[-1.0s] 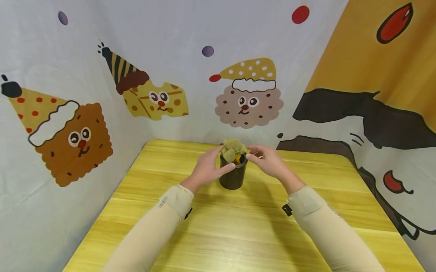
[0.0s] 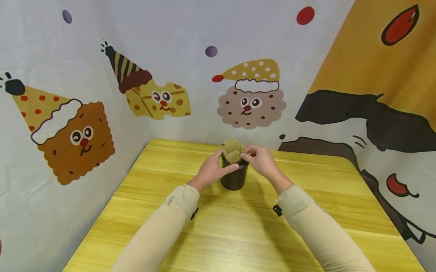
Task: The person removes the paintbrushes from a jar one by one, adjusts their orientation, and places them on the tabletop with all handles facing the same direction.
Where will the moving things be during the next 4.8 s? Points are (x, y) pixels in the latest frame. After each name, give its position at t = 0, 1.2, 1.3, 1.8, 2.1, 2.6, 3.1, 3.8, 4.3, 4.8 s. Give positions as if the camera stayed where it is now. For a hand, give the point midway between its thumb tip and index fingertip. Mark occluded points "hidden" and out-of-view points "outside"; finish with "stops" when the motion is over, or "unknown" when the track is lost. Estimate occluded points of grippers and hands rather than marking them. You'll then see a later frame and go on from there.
wide yellow-handled paintbrush: hidden (234, 160) (235, 159) (260, 133) (273, 143) (265, 180) (256, 187) stops
right hand: (243, 156) (239, 160) (241, 158) (265, 138) (276, 144) (267, 175) (258, 183) (260, 188) stops

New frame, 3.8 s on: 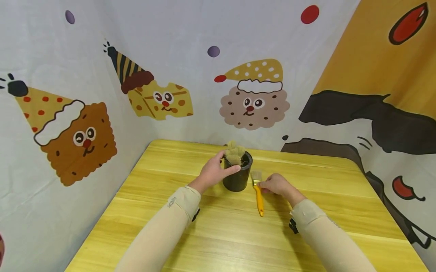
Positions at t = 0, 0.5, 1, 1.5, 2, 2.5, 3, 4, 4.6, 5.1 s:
right hand: (263, 189) (261, 189) (261, 189) (262, 189) (265, 185) (261, 173) (252, 174) (248, 159) (244, 157) (245, 157)

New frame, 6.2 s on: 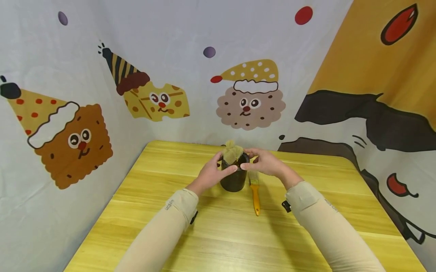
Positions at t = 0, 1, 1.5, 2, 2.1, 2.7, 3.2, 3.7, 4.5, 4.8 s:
narrow yellow-handled paintbrush: hidden hidden (238, 161) (241, 154) (243, 151) (273, 142) (276, 160) (271, 180) (270, 195) (270, 196)
right hand: (243, 158) (243, 162) (241, 156) (246, 145) (251, 139) (285, 129) (284, 147) (278, 164) (273, 182) (272, 182)

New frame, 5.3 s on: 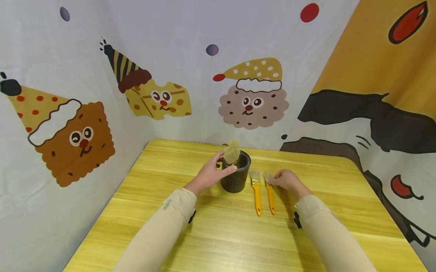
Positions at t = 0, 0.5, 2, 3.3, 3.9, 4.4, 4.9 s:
wide yellow-handled paintbrush: hidden hidden hidden (232, 161) (232, 161) (233, 161) (238, 154)
right hand: (273, 182) (273, 182) (272, 182) (238, 160) (236, 162) (236, 165) (243, 155)

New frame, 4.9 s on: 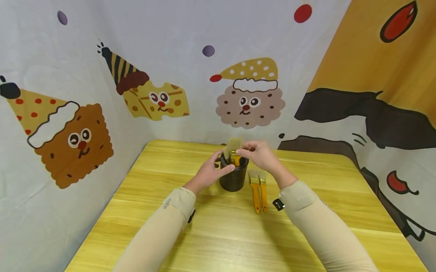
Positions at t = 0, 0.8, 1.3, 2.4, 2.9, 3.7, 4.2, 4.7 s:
wide yellow-handled paintbrush: (236, 153) (266, 140) (270, 149) (275, 172) (274, 182) (272, 191) stops
right hand: (240, 154) (274, 136) (276, 144) (277, 164) (275, 171) (275, 183) stops

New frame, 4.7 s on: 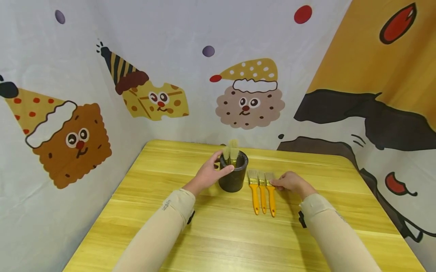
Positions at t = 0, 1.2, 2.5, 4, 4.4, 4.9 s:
yellow-handled paintbrush pair: (234, 156) (234, 156) (234, 156) (232, 156) (236, 151) (240, 150)
right hand: (276, 187) (276, 186) (271, 164) (231, 160) (239, 150) (243, 140)

